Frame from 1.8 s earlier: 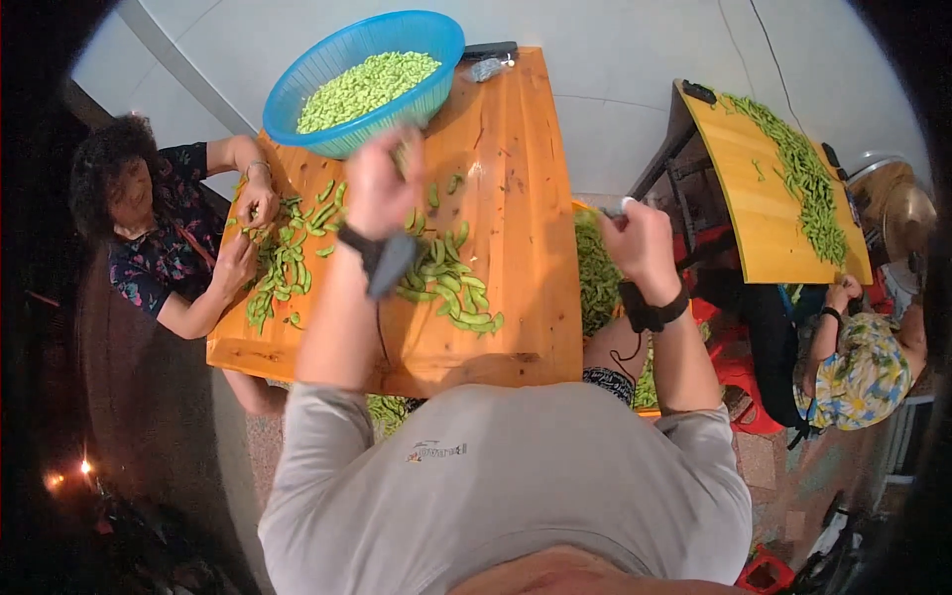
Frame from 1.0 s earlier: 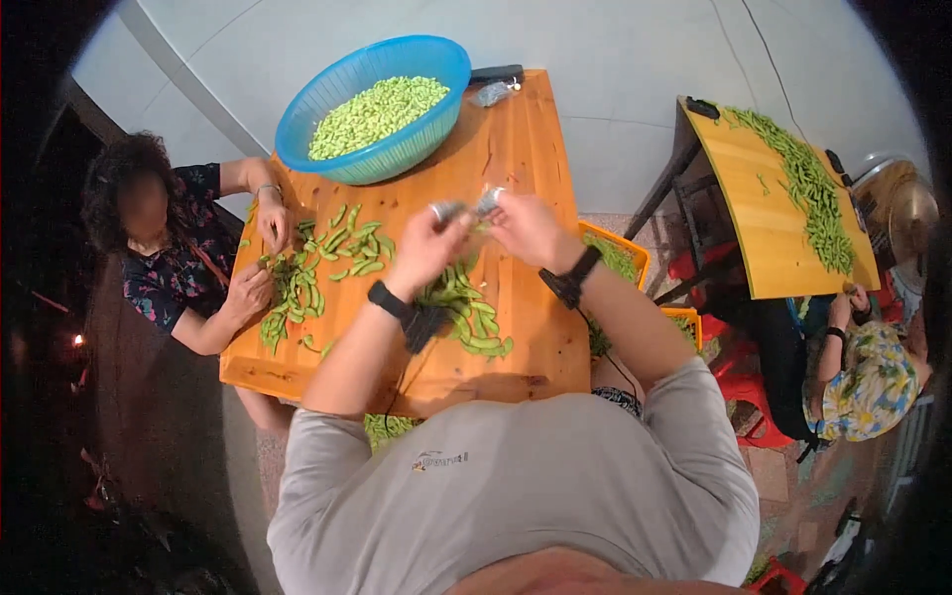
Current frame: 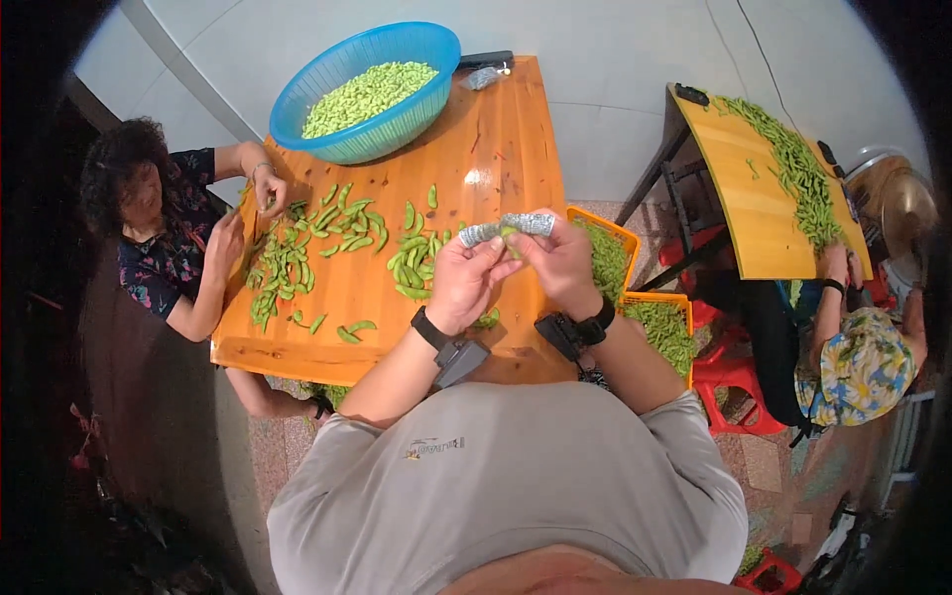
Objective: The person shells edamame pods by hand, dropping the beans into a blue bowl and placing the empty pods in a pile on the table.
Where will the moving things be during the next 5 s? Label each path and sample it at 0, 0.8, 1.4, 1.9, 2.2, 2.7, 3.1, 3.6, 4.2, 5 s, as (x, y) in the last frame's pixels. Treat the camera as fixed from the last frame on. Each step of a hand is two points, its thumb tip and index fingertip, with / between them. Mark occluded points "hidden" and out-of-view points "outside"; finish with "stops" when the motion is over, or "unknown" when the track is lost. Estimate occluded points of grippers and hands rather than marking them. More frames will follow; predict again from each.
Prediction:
green edamame pod: (507, 235) (507, 254) (503, 234) (472, 227) (482, 228) (485, 242) (486, 242) (491, 241) (515, 221) (545, 254)
left hand: (495, 242)/(505, 232) (491, 258)/(508, 241) (490, 244)/(495, 232) (460, 225)/(468, 220) (474, 230)/(481, 223) (482, 248)/(481, 240) (476, 242)/(480, 236) (489, 250)/(500, 242) (517, 208)/(520, 211) (541, 245)/(546, 263)
right hand: (513, 239)/(510, 228) (510, 256)/(510, 248) (511, 243)/(506, 229) (498, 250)/(497, 231) (489, 241)/(491, 230) (496, 250)/(504, 247) (496, 238)/(491, 235) (502, 240)/(499, 232) (506, 277)/(512, 270) (555, 248)/(546, 237)

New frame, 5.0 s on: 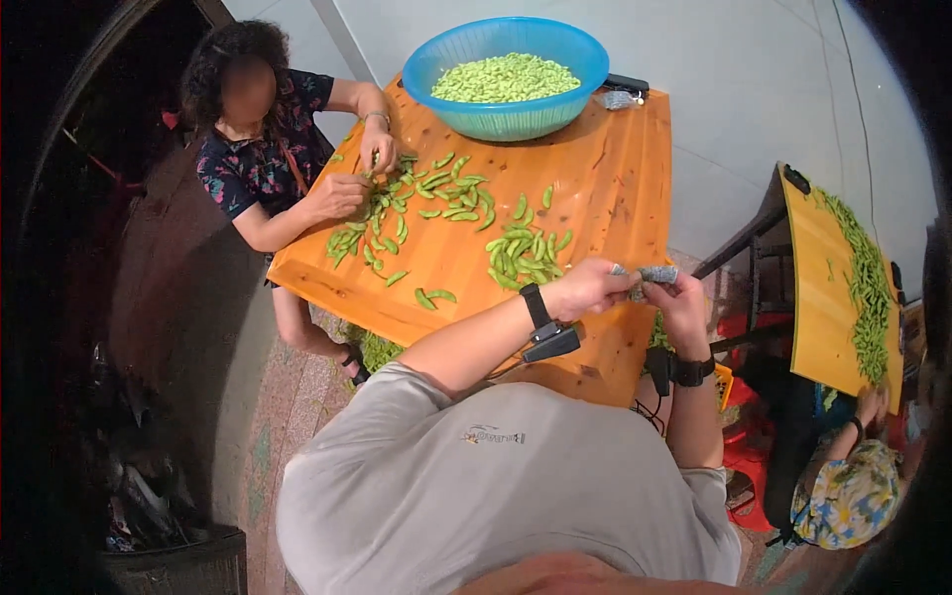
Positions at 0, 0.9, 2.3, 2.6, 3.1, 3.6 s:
green edamame pod: (637, 287) (635, 281) (614, 279) (601, 294) (605, 299) (604, 287)
left hand: (636, 278)/(635, 296) (627, 282)/(618, 293) (604, 272)/(611, 277) (604, 291)/(614, 277) (607, 296)/(616, 298) (601, 277)/(614, 282)
right hand: (646, 285)/(642, 272) (639, 289)/(638, 285) (631, 289)/(638, 267) (617, 297)/(622, 286) (613, 308)/(626, 302) (618, 288)/(625, 292)

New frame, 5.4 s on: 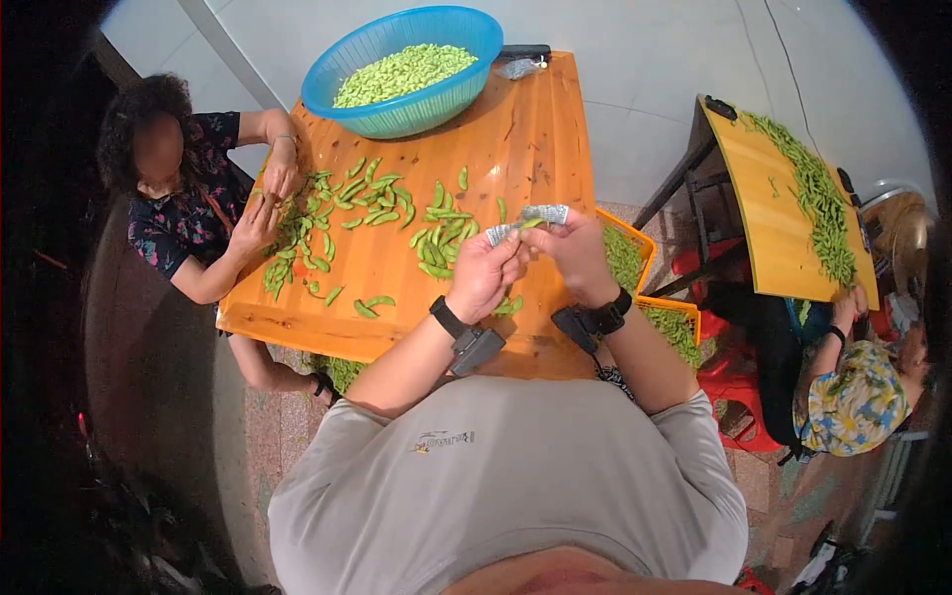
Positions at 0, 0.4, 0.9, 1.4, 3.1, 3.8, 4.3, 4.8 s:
green edamame pod: (528, 225) (525, 234) (507, 245) (510, 237) (502, 228) (537, 251) (535, 251) (520, 238)
left hand: (515, 231)/(530, 242) (514, 235)/(531, 245) (505, 239)/(515, 249) (502, 242)/(512, 243) (499, 227)/(501, 232) (534, 243)/(538, 251) (528, 257)/(530, 267) (514, 240)/(522, 243)
right hand: (525, 236)/(522, 219) (528, 235)/(529, 223) (520, 234)/(516, 232) (523, 231)/(527, 227) (516, 228)/(513, 223) (547, 241)/(542, 232) (534, 252)/(533, 243) (528, 229)/(525, 219)

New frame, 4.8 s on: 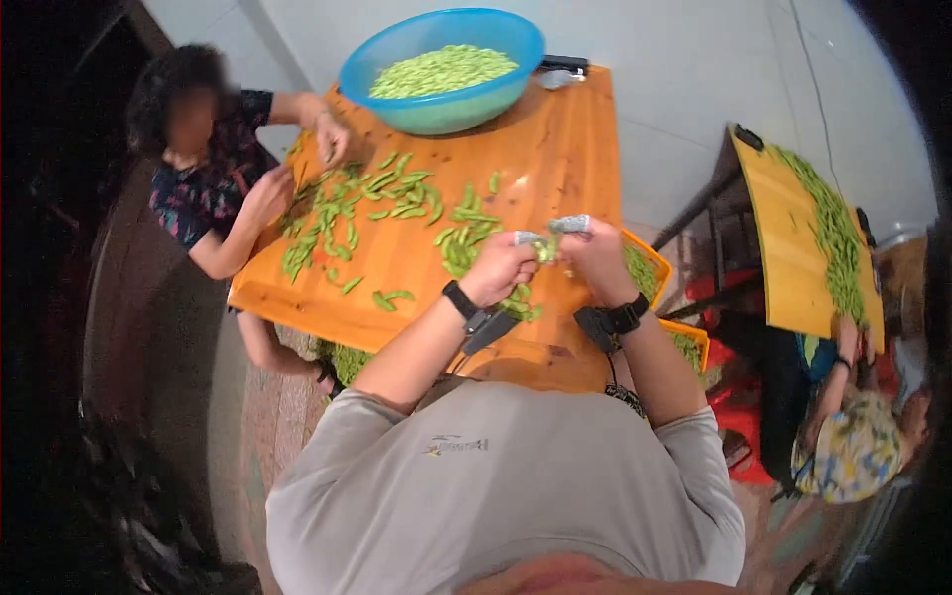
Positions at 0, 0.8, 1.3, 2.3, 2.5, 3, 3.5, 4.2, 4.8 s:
green edamame pod: hidden hidden hidden hidden hidden (516, 214) (555, 236) (539, 249) (537, 230)
left hand: (543, 248)/(550, 252) (540, 241)/(548, 247) (550, 247)/(561, 252) (535, 259)/(540, 263) (521, 270)/(529, 274) (489, 222)/(493, 231) (546, 238)/(550, 250) (532, 243)/(546, 254) (537, 238)/(540, 239)
right hand: (558, 239)/(555, 229) (556, 249)/(559, 236) (566, 257)/(570, 248) (644, 236)/(641, 227) (544, 216)/(539, 212) (518, 222)/(515, 212) (560, 239)/(562, 230) (551, 236)/(546, 236) (551, 238)/(549, 232)

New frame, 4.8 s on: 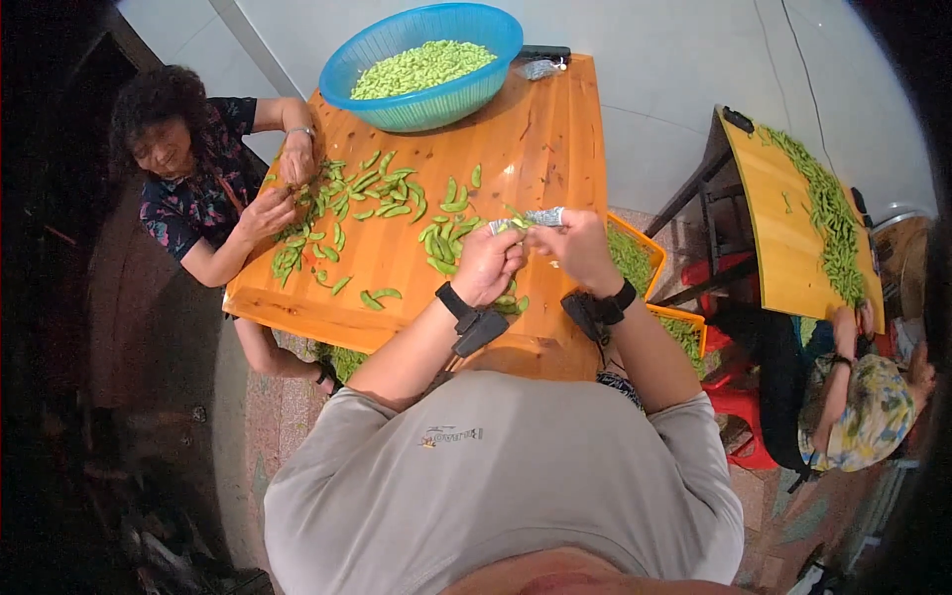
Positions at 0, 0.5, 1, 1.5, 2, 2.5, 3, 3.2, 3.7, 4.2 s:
green edamame pod: (476, 176) (476, 176) (476, 176) (498, 195) (523, 218) (527, 249) (526, 249) (528, 246) (603, 224) hidden
left hand: (520, 230)/(523, 231) (520, 229)/(527, 235) (469, 197)/(479, 201) (460, 60)/(443, 52) (511, 227)/(524, 229) (521, 246)/(535, 253) (518, 247)/(533, 253) (519, 239)/(535, 247) (496, 223)/(504, 224) (476, 187)/(472, 181)
right hand: (533, 228)/(532, 223) (531, 222)/(526, 228) (626, 214)/(628, 211) (480, 164)/(489, 163) (523, 223)/(523, 213) (541, 243)/(535, 236) (543, 246)/(542, 247) (543, 246)/(549, 248) (607, 221)/(614, 221) (510, 223)/(510, 221)

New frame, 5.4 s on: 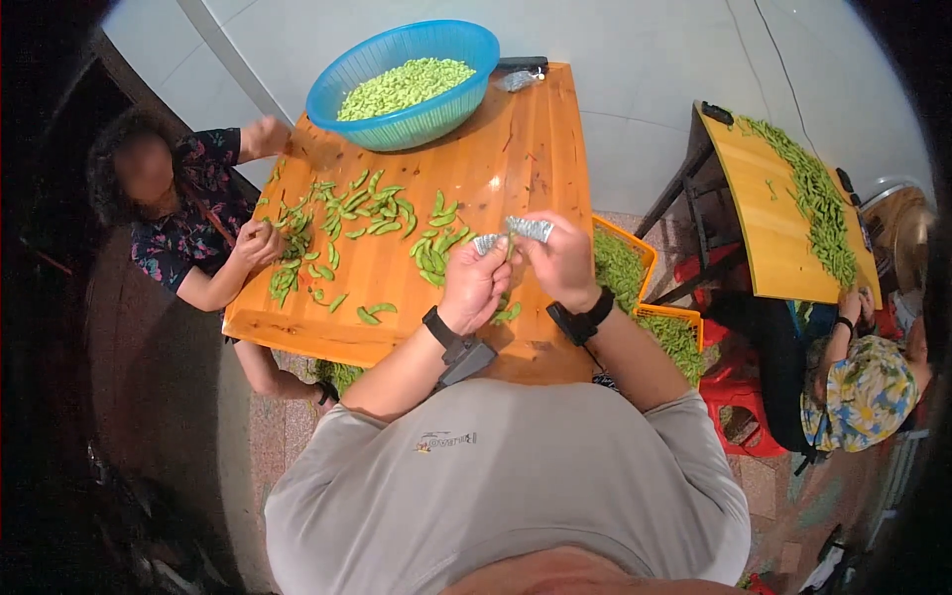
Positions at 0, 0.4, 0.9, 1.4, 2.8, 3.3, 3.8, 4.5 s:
green edamame pod: (509, 244) (503, 253) (501, 240) (503, 235) (495, 258) hidden hidden hidden
left hand: (503, 237)/(511, 245) (500, 249)/(510, 259) (493, 237)/(495, 245) (489, 228)/(500, 240) (496, 249)/(509, 250) (418, 235)/(433, 221) (420, 230)/(434, 221) (453, 111)/(437, 94)
right hand: (521, 235)/(518, 226) (516, 248)/(515, 246) (513, 234)/(512, 227) (517, 222)/(512, 215) (509, 243)/(504, 239) (542, 264)/(541, 254) (493, 239)/(495, 235) (549, 232)/(546, 222)

